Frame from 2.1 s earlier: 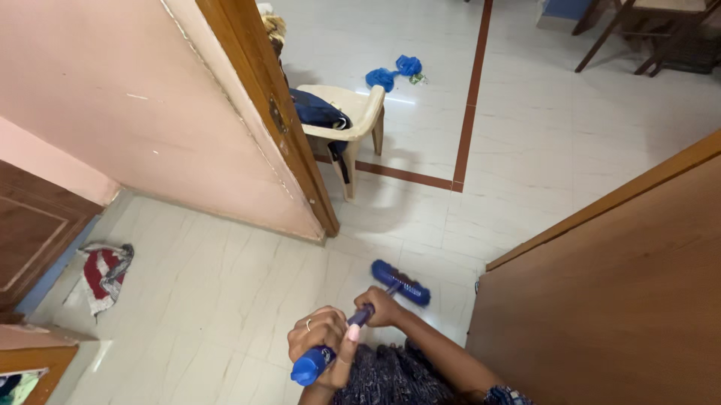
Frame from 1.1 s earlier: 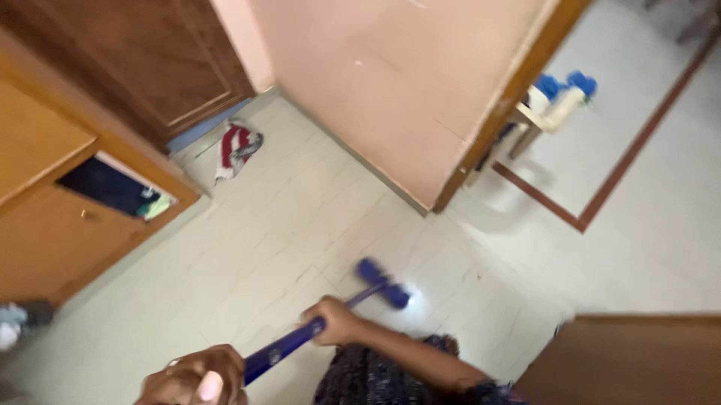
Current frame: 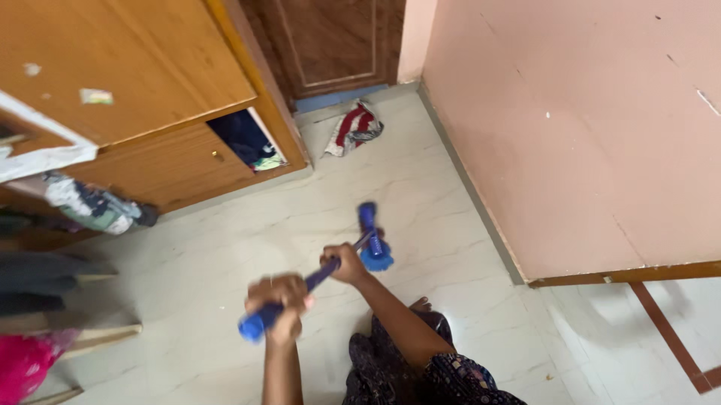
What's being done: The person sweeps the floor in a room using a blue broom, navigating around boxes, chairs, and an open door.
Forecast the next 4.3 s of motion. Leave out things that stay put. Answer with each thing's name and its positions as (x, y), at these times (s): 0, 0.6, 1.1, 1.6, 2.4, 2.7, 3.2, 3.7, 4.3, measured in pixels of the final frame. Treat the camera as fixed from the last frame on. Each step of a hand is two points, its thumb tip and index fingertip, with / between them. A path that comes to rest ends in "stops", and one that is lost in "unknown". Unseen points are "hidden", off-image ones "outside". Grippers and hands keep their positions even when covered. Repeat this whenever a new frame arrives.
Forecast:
blue long-handled broom: (324, 272) (396, 163) (348, 140) (249, 111) (384, 108) (458, 132) (545, 142) (583, 188) (575, 195)
left hand: (309, 297)/(294, 313) (372, 126)/(357, 130) (281, 80)/(269, 84) (243, 53)/(227, 63) (417, 92)/(393, 93) (501, 123)/(482, 114) (637, 104)/(592, 108) (661, 120)/(631, 113) (650, 170)/(627, 145)
right hand: (319, 261)/(331, 266) (395, 178)/(401, 185) (355, 150)/(365, 167) (242, 130)/(250, 125) (359, 119)/(363, 106) (418, 132)/(422, 122) (506, 169)/(512, 160) (547, 211)/(549, 225) (558, 215)/(551, 218)

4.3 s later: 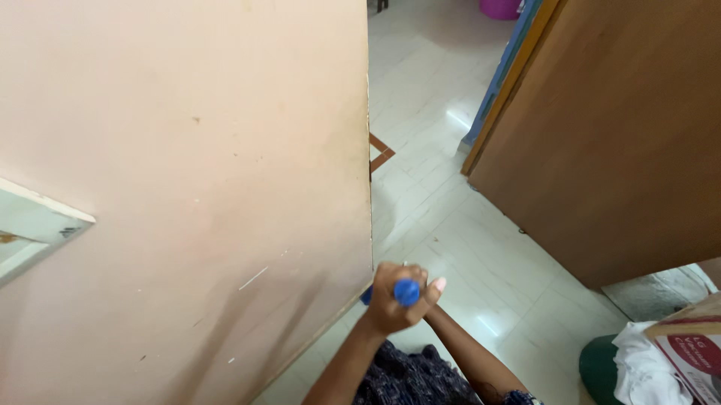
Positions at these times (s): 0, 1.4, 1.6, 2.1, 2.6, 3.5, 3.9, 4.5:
blue long-handled broom: (403, 292) (397, 275) (404, 291) (418, 310) (414, 326) outside outside (528, 260)
left hand: (438, 283)/(407, 303) (429, 261)/(409, 283) (436, 280)/(416, 304) (453, 316)/(429, 331) (460, 337)/(429, 347) (654, 395)/(624, 395) outside (579, 223)/(549, 225)
right hand: (390, 276)/(392, 282) (388, 269)/(397, 267) (387, 276)/(397, 275) (393, 294)/(408, 296) (402, 295)/(410, 302) outside outside (500, 281)/(496, 277)

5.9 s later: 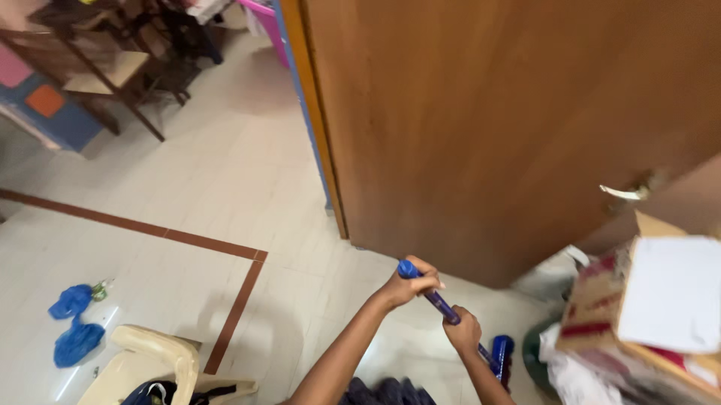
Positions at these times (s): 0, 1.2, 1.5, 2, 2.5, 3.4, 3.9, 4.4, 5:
blue long-handled broom: (447, 312) (226, 240) (260, 226) (237, 196) (241, 170) (293, 146) (272, 130) (246, 125) (187, 184)
left hand: (442, 281)/(424, 287) (204, 218)/(173, 235) (217, 192)/(197, 213) (200, 158)/(180, 179) (186, 125)/(166, 148) (291, 103)/(264, 103) (283, 118)/(259, 118) (247, 101)/(226, 111) (150, 122)/(151, 151)
right hand: (448, 308)/(450, 309) (258, 245)/(259, 242) (288, 237)/(285, 234) (254, 215)/(257, 211) (262, 195)/(272, 194) (293, 175)/(298, 173) (292, 135)/(286, 146) (266, 134)/(267, 140) (211, 188)/(209, 199)

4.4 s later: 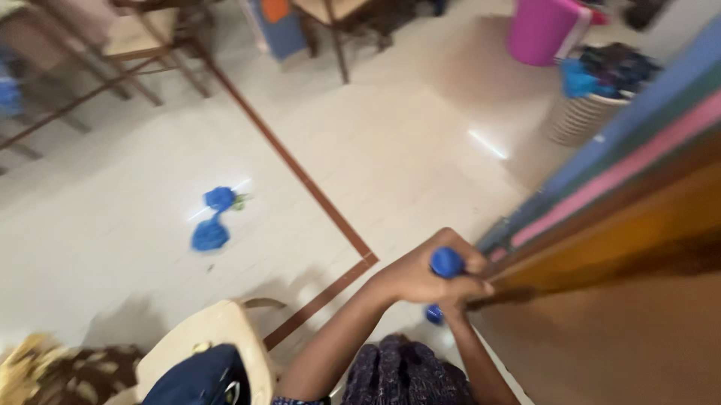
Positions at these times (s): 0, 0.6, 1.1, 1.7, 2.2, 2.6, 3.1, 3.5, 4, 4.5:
blue long-handled broom: (444, 272) (334, 330) outside outside outside (223, 394) (155, 373) (173, 371) (188, 365) (261, 316)
left hand: (482, 295)/(442, 288) (346, 320)/(324, 371) outside outside outside (203, 374)/outside (139, 337)/(131, 375) (196, 311)/(192, 333) (191, 326)/(196, 338) (320, 286)/(315, 271)
right hand: (454, 271)/(448, 272) (351, 290)/(342, 302) outside outside/(305, 398) outside (221, 369)/(238, 375) (189, 352)/(191, 350) (182, 376)/(184, 383) (192, 391)/(191, 378) (256, 326)/(260, 334)

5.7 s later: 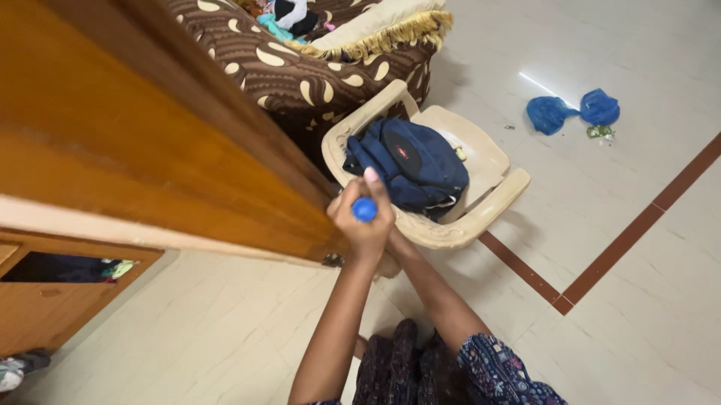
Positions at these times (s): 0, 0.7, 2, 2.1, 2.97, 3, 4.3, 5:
blue long-handled broom: (365, 214) (457, 250) (381, 306) (377, 313) (382, 345) (381, 347) (349, 356) (503, 385)
left hand: (372, 171)/(372, 194) (490, 153)/(476, 182) (379, 333)/(350, 320) (389, 347)/(357, 326) outside/(351, 394) outside/(356, 394) outside/(260, 400) outside
right hand: (367, 186)/(366, 199) (436, 252)/(439, 223) (391, 279)/(398, 276) (387, 277)/(395, 282) (397, 306)/(417, 296) (396, 308)/(418, 298) (383, 313)/(387, 325) (488, 342)/(492, 352)

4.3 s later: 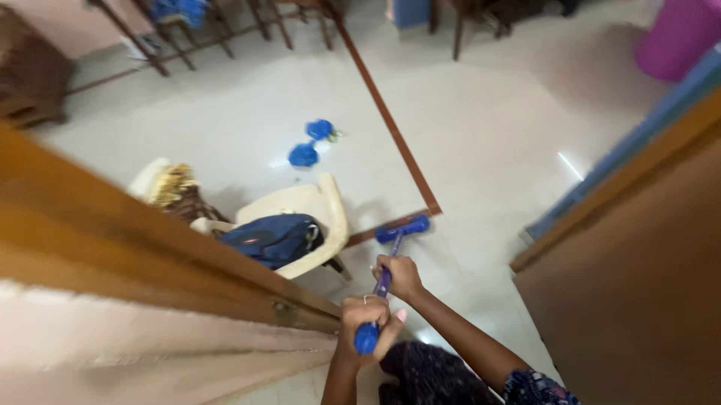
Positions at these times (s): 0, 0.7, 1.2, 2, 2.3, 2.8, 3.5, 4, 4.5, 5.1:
blue long-handled broom: (383, 283) (431, 191) (448, 178) (461, 179) (443, 184) (459, 177) (451, 98) (471, 78) (447, 76) (493, 34)
left hand: (401, 307)/(373, 325) (466, 182)/(446, 197) (484, 128)/(462, 143) (497, 153)/(482, 166) (459, 157)/(441, 169) (468, 116)/(458, 132) (496, 60)/(467, 70) (481, 18)/(468, 27) (471, 26)/(462, 39) outside
right hand: (373, 268)/(383, 270) (414, 204)/(423, 206) (439, 209)/(435, 192) (435, 195)/(437, 200) (424, 204)/(434, 200) (447, 207)/(448, 210) (436, 125)/(434, 130) (459, 115)/(462, 117) (435, 98)/(440, 104) (483, 70)/(484, 68)

